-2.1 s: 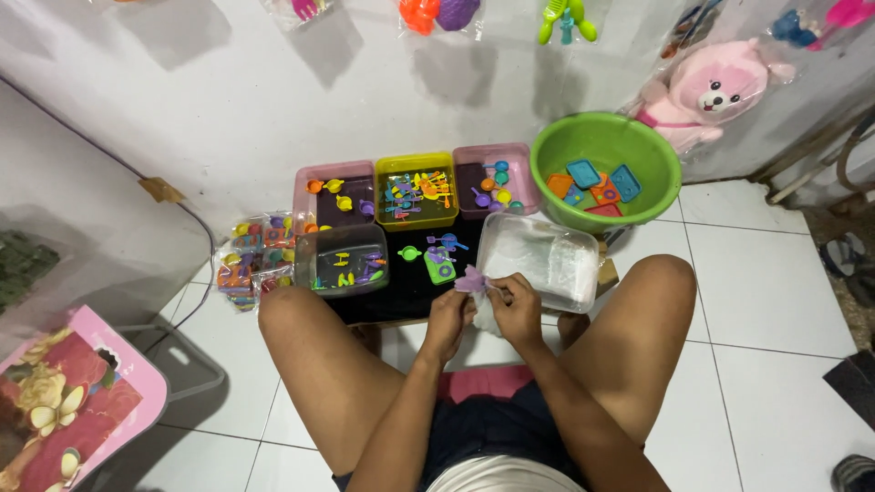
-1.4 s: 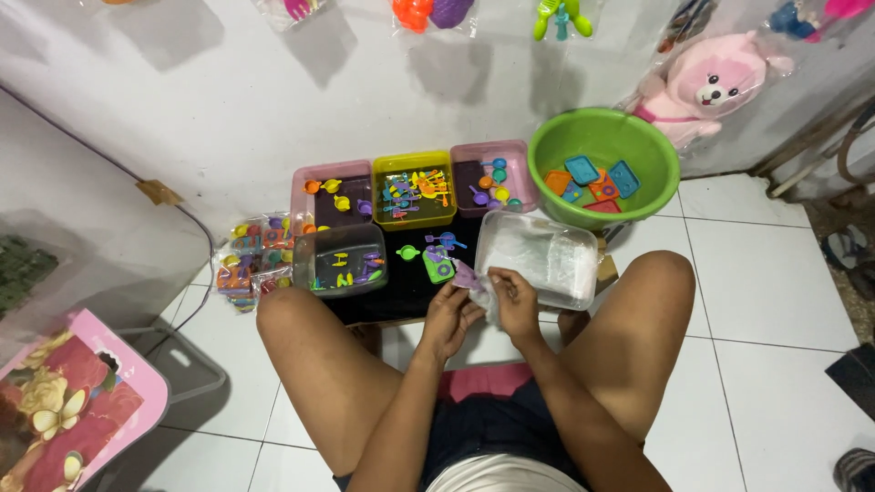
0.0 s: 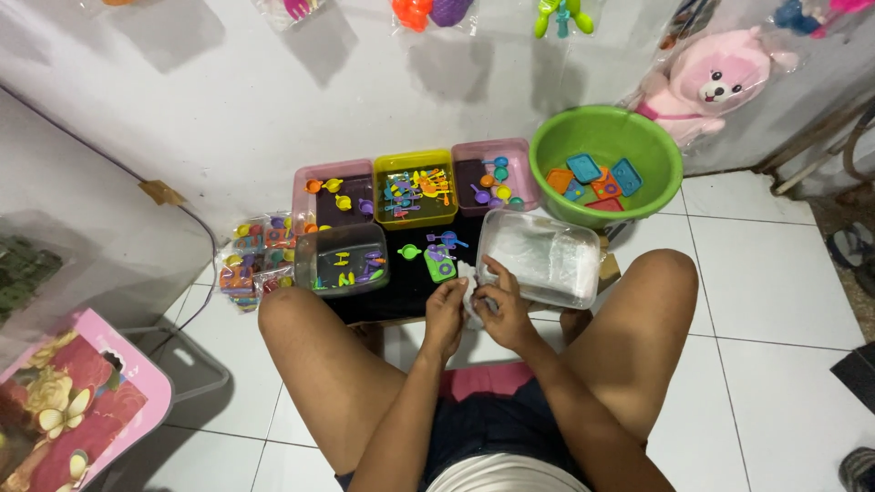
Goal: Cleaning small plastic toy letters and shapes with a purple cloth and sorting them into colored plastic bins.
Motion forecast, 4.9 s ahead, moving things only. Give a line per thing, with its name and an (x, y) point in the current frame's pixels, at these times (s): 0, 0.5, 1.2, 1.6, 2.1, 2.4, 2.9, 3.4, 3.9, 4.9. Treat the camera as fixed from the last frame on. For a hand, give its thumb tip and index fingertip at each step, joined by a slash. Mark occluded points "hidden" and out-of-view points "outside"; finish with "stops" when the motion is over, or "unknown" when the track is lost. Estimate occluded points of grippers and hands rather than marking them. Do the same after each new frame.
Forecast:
small blue toy cup: hidden hidden hidden hidden hidden hidden (467, 287) (447, 280) (464, 288) hidden
left hand: (465, 287)/(466, 282) (464, 284)/(462, 280) (466, 283)/(468, 280) (469, 283)/(471, 280) (463, 278)/(464, 272) (443, 271)/(455, 267) (451, 275)/(456, 270) (428, 271)/(444, 268) (450, 274)/(455, 279) (463, 277)/(460, 281)
right hand: (475, 302)/(476, 302) (483, 307)/(470, 292) (483, 301)/(483, 300) (489, 304)/(481, 294) (477, 294)/(483, 276) (472, 294)/(480, 270) (500, 273)/(495, 269) (506, 267)/(488, 276) (491, 277)/(484, 286) (465, 310)/(471, 302)

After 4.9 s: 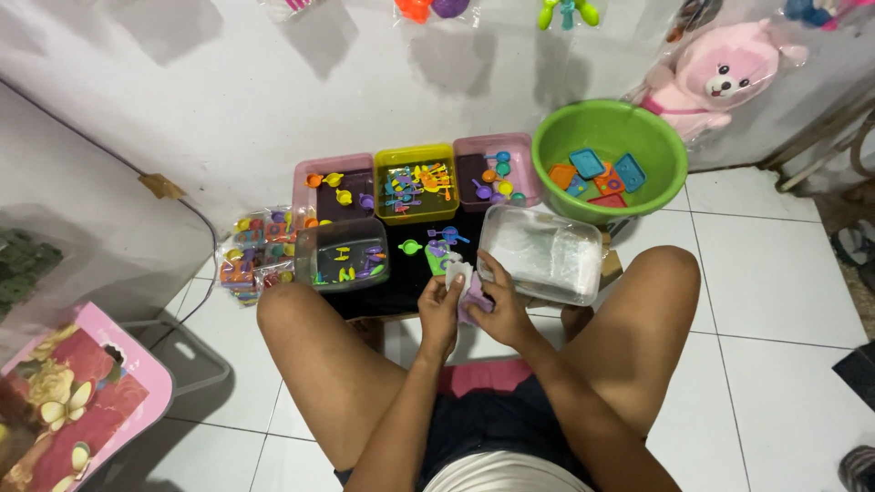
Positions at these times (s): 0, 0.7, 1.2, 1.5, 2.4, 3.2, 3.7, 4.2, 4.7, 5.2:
right hand: (464, 306)/(470, 298) (466, 308)/(472, 298) (468, 299)/(475, 265) (472, 299)/(475, 299) (464, 303)/(467, 298) (475, 289)/(480, 295) (503, 277)/(491, 271) (485, 283)/(489, 274) (488, 278)/(492, 274) (469, 293)/(478, 282)

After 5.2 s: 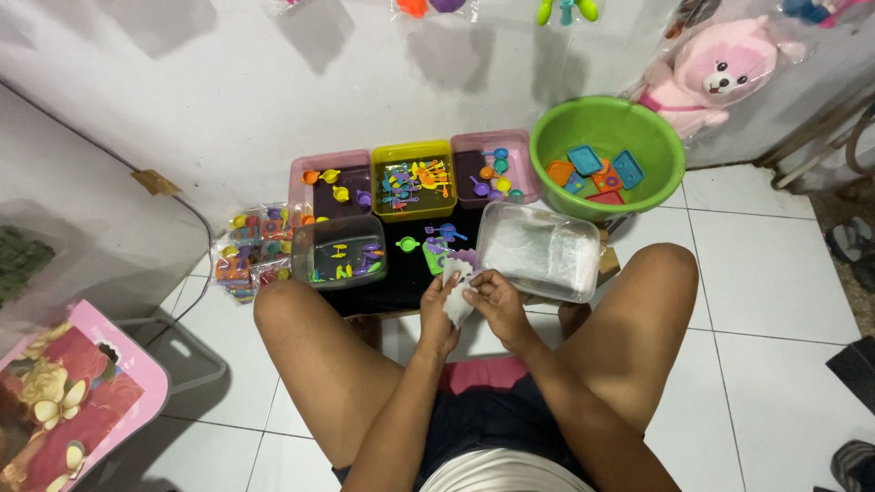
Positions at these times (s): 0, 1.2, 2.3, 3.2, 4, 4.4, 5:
purple and white cloth: (458, 286) (472, 277) (480, 289) (493, 289) (396, 243) (283, 213) (259, 217)
left hand: (456, 275)/(457, 271) (449, 274)/(464, 276) (483, 288)/(473, 269) (427, 258)/(417, 261) (350, 239)/(349, 230) (239, 219)/(246, 208) (212, 220)/(229, 205)
right hand: (466, 290)/(475, 280) (473, 285)/(483, 268) (488, 273)/(493, 268) (554, 256)/(531, 258) (427, 216)/(438, 221) (356, 224)/(355, 223) (345, 241)/(350, 240)

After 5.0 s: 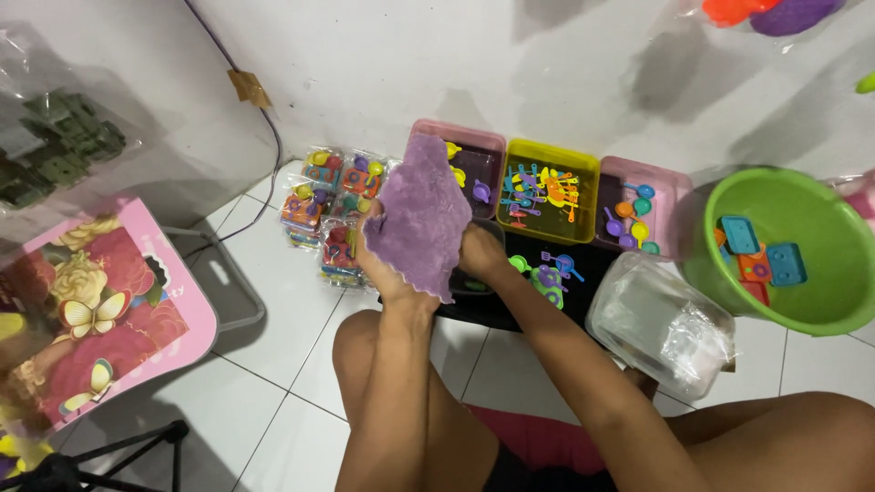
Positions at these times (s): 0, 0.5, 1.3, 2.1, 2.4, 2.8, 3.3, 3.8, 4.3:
purple and white cloth: (417, 219) (427, 216) (599, 321) (592, 388) (586, 384) (584, 381) (586, 377) (589, 381) (583, 375)
small green toy piece: hidden hidden (611, 316) (622, 374) (616, 381) (609, 375) (601, 384) (614, 374) (603, 384)
left hand: (367, 208)/(383, 190) (372, 190)/(389, 189) (576, 286)/(587, 296) (574, 346)/(587, 363) (573, 346)/(588, 358) (568, 346)/(583, 352) (570, 347)/(583, 351) (576, 349)/(584, 350) (573, 348)/(574, 343)
right hand: (459, 247)/(462, 246) (468, 277)/(469, 272) (616, 341)/(614, 335) (636, 394)/(628, 390) (630, 398)/(621, 394) (624, 390)/(619, 390) (616, 395)/(613, 399) (629, 388)/(622, 392) (630, 393)/(614, 395)

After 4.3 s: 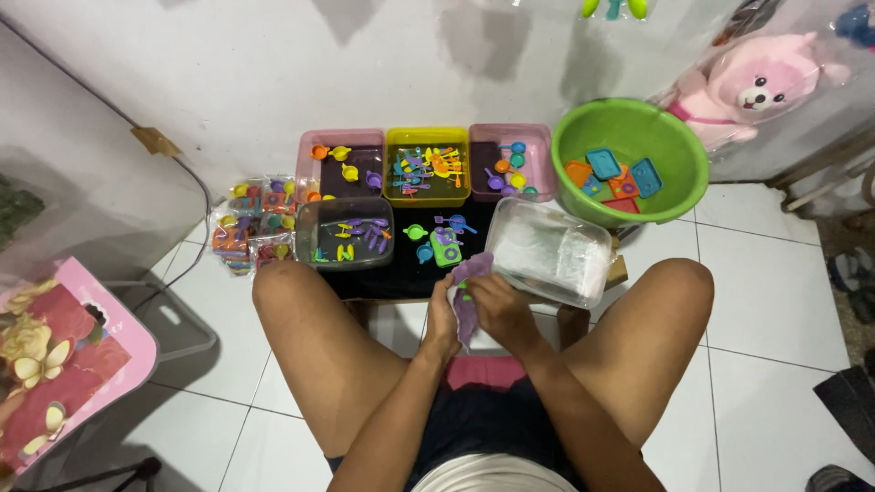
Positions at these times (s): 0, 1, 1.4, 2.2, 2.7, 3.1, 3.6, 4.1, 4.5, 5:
purple and white cloth: (466, 295) (466, 299) (465, 299) (468, 298) (463, 297) (468, 297) (459, 281) (387, 241) (279, 197) (248, 194)
small green toy piece: (465, 290) (467, 287) (465, 285) (474, 276) (464, 284) (470, 278) (466, 260) (463, 245) hidden hidden
left hand: (446, 274)/(457, 273) (442, 275)/(452, 273) (444, 273)/(449, 272) (445, 278)/(452, 275) (444, 279)/(453, 275) (445, 280)/(456, 277) (450, 273)/(453, 270) (344, 233)/(360, 223) (223, 195)/(247, 180) (189, 187)/(215, 186)
right hand: (477, 286)/(468, 293) (480, 286)/(468, 287) (477, 287)/(467, 289) (481, 282)/(472, 286) (477, 289)/(466, 286) (479, 284)/(471, 282) (470, 289)/(460, 287) (466, 240)/(469, 236) (426, 221)/(428, 214) (332, 232)/(336, 232)

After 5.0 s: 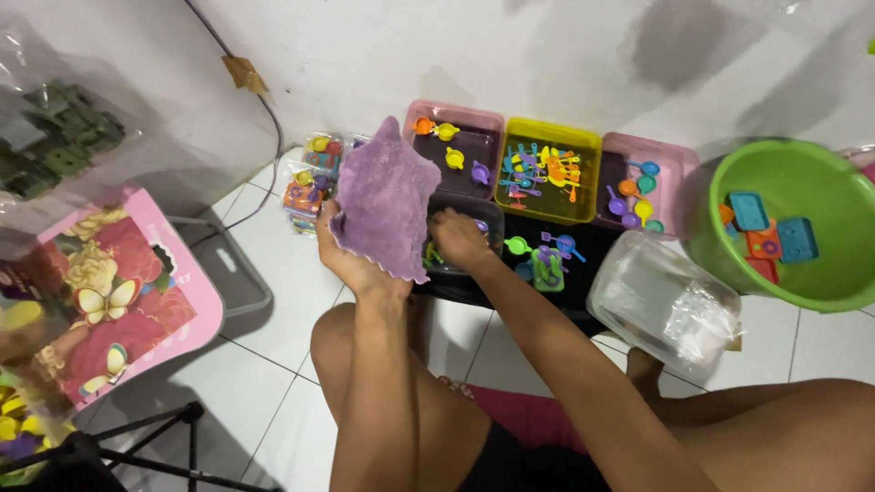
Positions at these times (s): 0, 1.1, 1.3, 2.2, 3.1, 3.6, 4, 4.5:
purple and white cloth: (384, 202) (581, 322) (597, 365) (577, 363) (577, 372) (581, 376) (577, 372) (585, 370)
small yellow toy piece: hidden (613, 343) (636, 400) (613, 390) (621, 390) (633, 385) (619, 397) (639, 384)
left hand: (326, 188)/(344, 181) (551, 290)/(569, 295) (570, 334)/(587, 342) (556, 334)/(568, 336) (558, 343)/(573, 344) (558, 343)/(575, 348) (558, 340)/(574, 345) (565, 345)/(575, 341)
right hand: (432, 233)/(435, 234) (605, 347)/(599, 345) (627, 396)/(623, 397) (614, 391)/(603, 392) (629, 391)/(615, 393) (635, 388)/(618, 388) (625, 393)/(612, 395) (633, 386)/(623, 387)

